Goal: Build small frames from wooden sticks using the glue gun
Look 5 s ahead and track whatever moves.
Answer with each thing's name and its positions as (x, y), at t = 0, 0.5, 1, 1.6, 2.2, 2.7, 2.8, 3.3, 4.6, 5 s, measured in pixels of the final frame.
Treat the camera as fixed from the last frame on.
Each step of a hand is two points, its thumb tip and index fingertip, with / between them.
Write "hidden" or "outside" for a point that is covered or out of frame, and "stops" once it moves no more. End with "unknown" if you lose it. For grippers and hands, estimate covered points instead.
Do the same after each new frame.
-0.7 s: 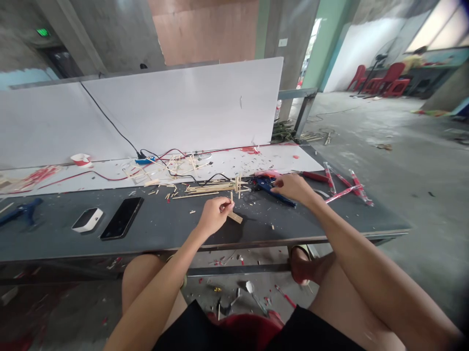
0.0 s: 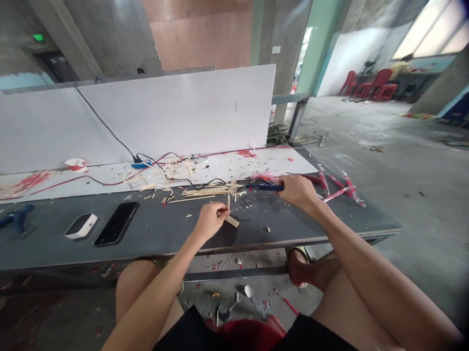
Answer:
wooden stick stand with flat base: (232, 219) (231, 219) (229, 216) (225, 211) (229, 218) (234, 226) (230, 222) (224, 222) stops
blue pipe cutter: (265, 186) (283, 175) (300, 158) (287, 168) (262, 182) (259, 186) (260, 187) (244, 200) (239, 202) (236, 203)
left hand: (229, 211)/(230, 214) (230, 211)/(230, 215) (229, 207)/(229, 214) (224, 199)/(226, 206) (231, 207)/(233, 214) (236, 212)/(239, 220) (232, 209)/(235, 216) (228, 205)/(230, 209) (228, 205)/(228, 212) (225, 206)/(226, 213)
right hand: (278, 191)/(280, 187) (287, 183)/(296, 183) (297, 169)/(298, 168) (280, 175)/(278, 177) (261, 190)/(253, 187) (246, 192)/(246, 195) (246, 194)/(251, 197) (248, 204)/(248, 199) (248, 207)/(250, 206) (243, 209)/(246, 208)

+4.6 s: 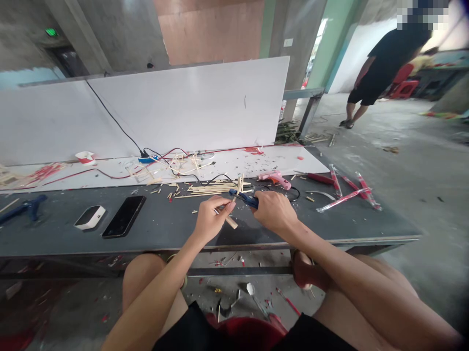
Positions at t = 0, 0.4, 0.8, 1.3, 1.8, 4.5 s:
blue pipe cutter: (248, 200) (245, 201) (243, 200) (246, 201) (249, 194) (277, 207)
right hand: (256, 205)/(258, 204) (250, 207)/(253, 207) (247, 206)/(252, 205) (249, 205)/(252, 204) (252, 199)/(256, 198) (273, 182)/(269, 181)

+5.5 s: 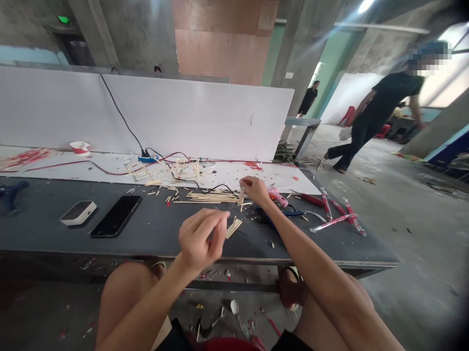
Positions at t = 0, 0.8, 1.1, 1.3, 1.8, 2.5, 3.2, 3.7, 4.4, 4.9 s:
square wooden stick frame: (242, 197) (251, 198) (249, 193) (248, 193) (241, 204) (239, 204) stops
right hand: (241, 184)/(238, 184) (255, 189)/(254, 186) (253, 187)/(253, 183) (252, 187)/(251, 184) (247, 194)/(245, 190) (245, 195)/(243, 191) (246, 196)/(241, 192) stops

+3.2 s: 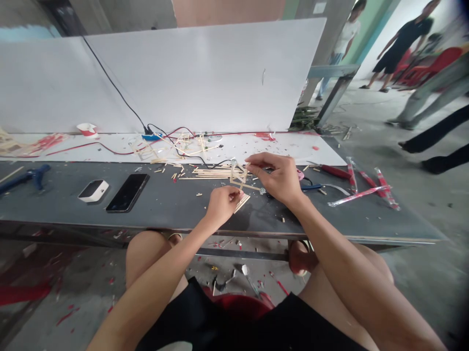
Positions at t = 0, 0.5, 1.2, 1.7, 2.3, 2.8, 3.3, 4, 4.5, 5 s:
square wooden stick frame: (240, 175) (241, 176) (238, 176) (239, 176) (240, 176) (240, 176) (242, 171) (236, 170) (230, 172) (238, 167)
wooden stick stand with flat base: (242, 201) (242, 201) (242, 201) (242, 201) (240, 202) (240, 202) (240, 202) (234, 206) stops
left hand: (243, 193)/(242, 199) (244, 193)/(242, 201) (244, 194)/(241, 202) (244, 194)/(242, 202) (241, 188)/(240, 192) (220, 188)/(224, 183) (241, 192)/(241, 192) (229, 179)/(231, 179) (217, 171)/(218, 175) (232, 181)/(235, 182)
right hand: (251, 166)/(245, 162) (251, 167)/(245, 163) (248, 166)/(241, 162) (249, 166)/(243, 163) (250, 165)/(243, 162) (249, 165)/(243, 162) (253, 160)/(250, 156) (250, 166)/(253, 167) (237, 182)/(241, 180) (236, 178)/(238, 178)

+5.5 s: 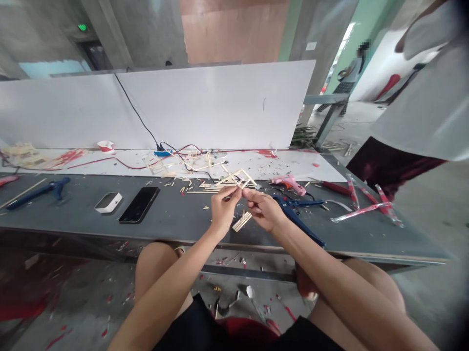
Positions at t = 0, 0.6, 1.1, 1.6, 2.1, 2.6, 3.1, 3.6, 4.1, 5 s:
square wooden stick frame: (243, 181) (214, 176) (222, 183) (233, 183) (241, 191) (248, 194) stops
wooden stick stand with flat base: (242, 221) (240, 224) (248, 200) (252, 199) (252, 199) (252, 199) hidden hidden hidden hidden
blue pipe cutter: (292, 214) (292, 214) (292, 214) (292, 214) (293, 202) (293, 183) (283, 184) stops
left hand: (241, 190)/(243, 188) (217, 184)/(217, 186) (220, 184)/(221, 185) (227, 188)/(229, 191) (235, 196)/(237, 195) (239, 199)/(240, 200) stops
right hand: (241, 192)/(243, 191) (243, 218)/(237, 213) (249, 194)/(248, 195) (300, 230)/(295, 199) (293, 212)/(292, 193) (285, 197)/(291, 179) (280, 201)/(279, 179) stops

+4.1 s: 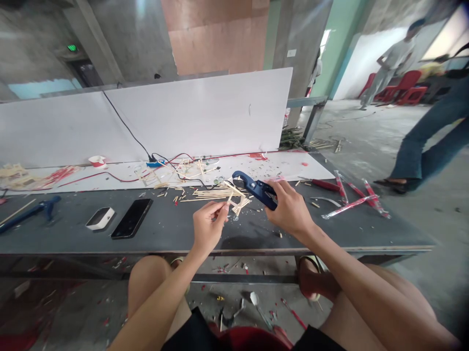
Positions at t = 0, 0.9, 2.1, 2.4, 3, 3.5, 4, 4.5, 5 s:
right hand: (270, 204)/(264, 183) (271, 202)/(265, 184) (267, 203)/(262, 191) (271, 200)/(266, 184) (269, 200)/(266, 189) (270, 202)/(266, 188) (273, 202)/(267, 191) (268, 202)/(264, 193) (273, 202)/(267, 186)

